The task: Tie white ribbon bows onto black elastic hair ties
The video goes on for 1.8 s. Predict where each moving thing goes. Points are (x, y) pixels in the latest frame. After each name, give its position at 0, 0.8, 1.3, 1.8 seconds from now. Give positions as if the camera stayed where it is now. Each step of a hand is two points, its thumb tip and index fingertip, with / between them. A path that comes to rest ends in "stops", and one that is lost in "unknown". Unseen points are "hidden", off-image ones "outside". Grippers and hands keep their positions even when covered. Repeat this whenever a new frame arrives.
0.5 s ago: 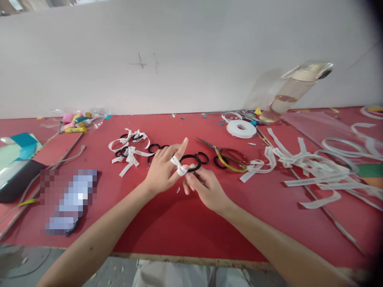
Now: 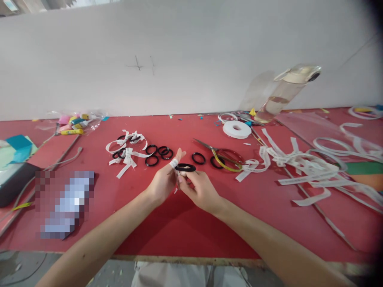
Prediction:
left hand: (177, 157)/(185, 150) (185, 163)/(185, 151) stops
right hand: (179, 178)/(181, 185) (184, 169)/(185, 181) (192, 162)/(184, 178) (188, 163)/(186, 175)

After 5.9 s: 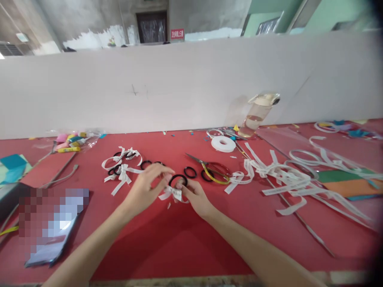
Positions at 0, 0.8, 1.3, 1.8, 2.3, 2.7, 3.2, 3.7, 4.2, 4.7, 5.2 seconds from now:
black hair tie with white ribbon bow: (177, 188) (171, 182) (168, 176) (174, 179) (172, 176) (172, 176) (173, 175) (170, 182) (169, 181) (168, 180) (171, 179)
right hand: (177, 184)/(178, 191) (170, 186)/(174, 185) (171, 187)/(175, 179) (180, 178)/(179, 179) (181, 173)/(183, 174) (174, 179)/(176, 178) (174, 180)/(177, 177) (172, 188)/(172, 180) (172, 189)/(171, 178) (171, 185)/(173, 176) (174, 180)/(175, 178)

